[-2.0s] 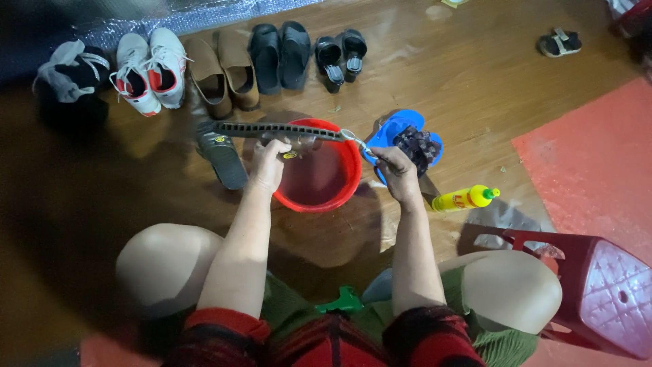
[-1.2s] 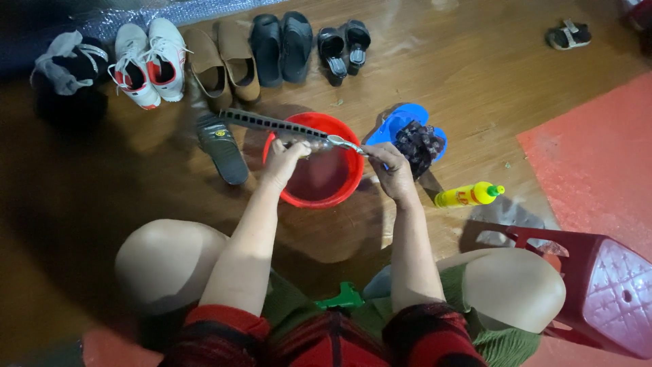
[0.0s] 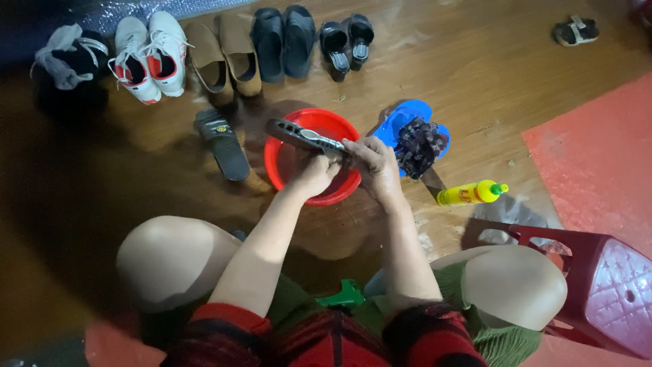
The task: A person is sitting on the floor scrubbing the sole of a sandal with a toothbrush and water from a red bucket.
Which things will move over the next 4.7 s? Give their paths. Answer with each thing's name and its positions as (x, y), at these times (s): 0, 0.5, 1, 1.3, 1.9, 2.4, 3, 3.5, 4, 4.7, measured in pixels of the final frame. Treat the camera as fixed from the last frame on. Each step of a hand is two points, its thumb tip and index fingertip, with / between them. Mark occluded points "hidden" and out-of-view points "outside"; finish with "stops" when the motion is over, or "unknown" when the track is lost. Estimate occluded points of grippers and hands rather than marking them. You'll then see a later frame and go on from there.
black slide sandal with smiley badge: (308, 142) (288, 129) (308, 142) (301, 136) (295, 132) (286, 131) (285, 126) (283, 125) (295, 130) (318, 147)
white and green toothbrush: (331, 144) (364, 143) (323, 143) (337, 144) (343, 142) (369, 141) (376, 143) (370, 143) (343, 143) (334, 140)
left hand: (341, 161)/(339, 166) (330, 144)/(327, 153) (339, 166)/(336, 165) (334, 159)/(330, 166) (335, 151)/(323, 161) (325, 145)/(323, 152) (316, 140)/(314, 138) (312, 142)/(310, 142) (330, 155)/(327, 154) (346, 173)/(340, 175)
right hand: (354, 153)/(341, 147) (384, 150)/(374, 146) (353, 150)/(336, 144) (361, 149)/(349, 143) (361, 150)/(352, 145) (386, 148)/(375, 141) (386, 149)/(379, 141) (383, 148)/(374, 142) (366, 148)/(355, 147) (358, 149)/(346, 141)

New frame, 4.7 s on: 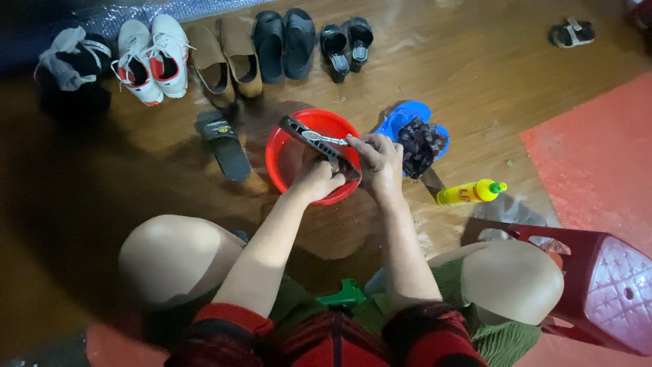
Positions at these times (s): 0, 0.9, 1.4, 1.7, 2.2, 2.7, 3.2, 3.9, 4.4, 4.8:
black slide sandal with smiley badge: (318, 148) (317, 142) (308, 136) (313, 137) (317, 144) (297, 132) (309, 141) (300, 136) (306, 139) (292, 132)
white and green toothbrush: (334, 141) (332, 136) (335, 142) (341, 142) (332, 142) (343, 151) (332, 143) (335, 148) (330, 147) (345, 145)
left hand: (346, 173)/(339, 176) (335, 173)/(329, 177) (334, 169)/(326, 173) (336, 167)/(328, 172) (339, 173)/(330, 178) (329, 158)/(321, 163) (335, 169)/(324, 175) (336, 161)/(328, 168) (341, 160)/(327, 165) (333, 151)/(320, 160)
right hand: (358, 150)/(345, 142) (354, 152)/(342, 141) (352, 153)/(343, 142) (355, 153)/(347, 143) (349, 153)/(341, 141) (356, 160)/(349, 151) (357, 162)/(341, 143) (356, 160)/(343, 147) (349, 157)/(338, 146) (364, 144)/(366, 149)

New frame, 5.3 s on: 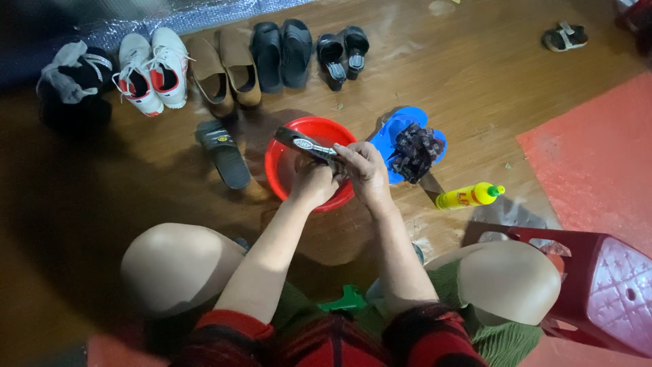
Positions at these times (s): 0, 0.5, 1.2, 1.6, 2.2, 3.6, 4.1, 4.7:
black slide sandal with smiley badge: (311, 150) (295, 137) (277, 137) (277, 140) (283, 147) (285, 150) (278, 143) (292, 138)
white and green toothbrush: (326, 151) (349, 150) (355, 148) (350, 138) (350, 137) (324, 182) (334, 148) (353, 154)
left hand: (343, 173)/(331, 174) (334, 159)/(325, 168) (324, 147)/(319, 157) (317, 136)/(317, 142) (323, 154)/(322, 158) (323, 150)/(318, 159) (319, 153)/(314, 159) (332, 157)/(323, 166)
right hand: (348, 159)/(332, 147) (367, 161)/(359, 155) (367, 160)/(360, 151) (360, 161)/(354, 146) (362, 160)/(355, 146) (337, 189)/(327, 181) (354, 164)/(345, 151) (369, 168)/(362, 156)

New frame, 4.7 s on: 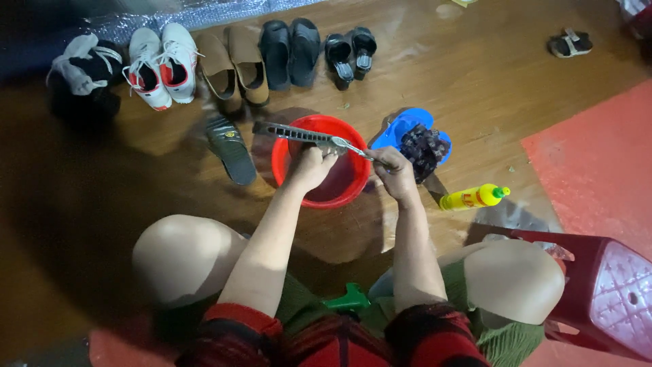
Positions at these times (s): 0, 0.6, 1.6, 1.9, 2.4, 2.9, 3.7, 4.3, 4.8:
black slide sandal with smiley badge: (298, 136) (301, 136) (295, 133) (293, 131) (290, 132) (294, 133) (307, 136) (309, 139) (305, 157)
white and green toothbrush: (359, 152) (362, 150) (369, 149) (375, 152) (370, 152) (372, 146) (353, 150) (348, 152) (350, 134)
left hand: (338, 155)/(329, 163) (338, 158)/(333, 167) (337, 153)/(333, 154) (325, 151)/(324, 151) (322, 145)/(319, 154) (306, 141)/(303, 142) (332, 161)/(328, 170) (336, 165)/(335, 169) (329, 142)/(326, 155)
right hand: (374, 166)/(367, 155) (375, 159)/(369, 151) (380, 156)/(375, 150) (387, 162)/(384, 153) (379, 162)/(376, 152) (377, 160)/(377, 147) (371, 157)/(364, 151) (371, 166)/(359, 155) (325, 171)/(347, 159)

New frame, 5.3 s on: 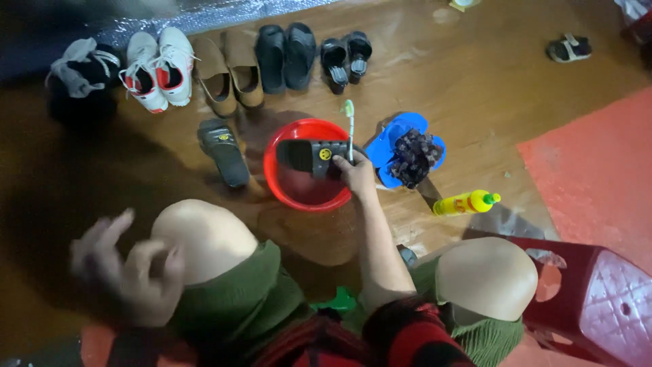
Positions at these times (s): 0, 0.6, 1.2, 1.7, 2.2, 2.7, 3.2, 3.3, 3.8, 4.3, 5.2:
black slide sandal with smiley badge: (318, 157) (328, 142) (323, 140) (317, 136) (311, 143) (315, 141) (296, 103) (302, 104) (292, 111) (290, 121) (282, 114)
white and green toothbrush: (350, 131) (368, 121) (364, 112) (325, 93) (311, 78) (322, 83) (325, 109) (319, 110) (317, 121) (318, 126) (331, 117)
left hand: (179, 250)/(162, 254) (186, 336)/(163, 313) (187, 344)/(166, 324) (237, 253)/(233, 225) (310, 160)/(301, 115) (315, 163)/(299, 133) (289, 113)/(278, 115) (290, 112)/(280, 114) (287, 115)/(284, 113) (289, 116)/(281, 116) (273, 106)/(269, 110)
right hand: (338, 159)/(338, 157) (354, 142)/(352, 144) (353, 134)/(347, 139) (327, 124)/(328, 124) (310, 109)/(323, 94) (314, 114)/(317, 101) (334, 142)/(329, 120) (329, 143)/(325, 122) (336, 146)/(324, 126) (333, 153)/(327, 126) (345, 146)/(338, 133)

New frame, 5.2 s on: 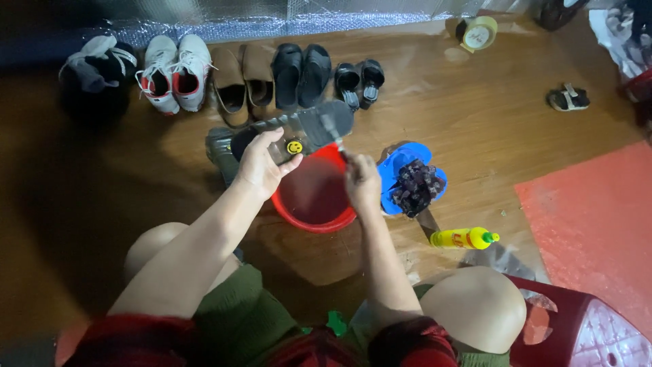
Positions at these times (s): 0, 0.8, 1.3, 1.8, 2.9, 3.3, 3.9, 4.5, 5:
black slide sandal with smiley badge: (292, 135) (293, 143) (287, 138) (295, 145) (332, 172) (330, 160) (330, 150) (338, 152) (342, 155)
white and green toothbrush: (338, 141) (354, 140) (338, 144) (341, 147) (328, 167) (317, 140) (314, 149) (308, 134) (315, 143)
left hand: (284, 125)/(280, 128) (286, 133)/(283, 135) (281, 130)/(278, 133) (290, 132)/(290, 135) (343, 161)/(336, 155) (319, 142)/(320, 126) (290, 161)/(304, 148) (287, 144)/(286, 145) (294, 152)/(290, 154)
right hand: (348, 169)/(343, 157) (360, 170)/(355, 150) (344, 180)/(340, 159) (346, 177)/(342, 157) (372, 160)/(345, 164) (370, 155)/(347, 155) (376, 148)/(354, 149) (380, 150)/(355, 141) (379, 152)/(359, 147)

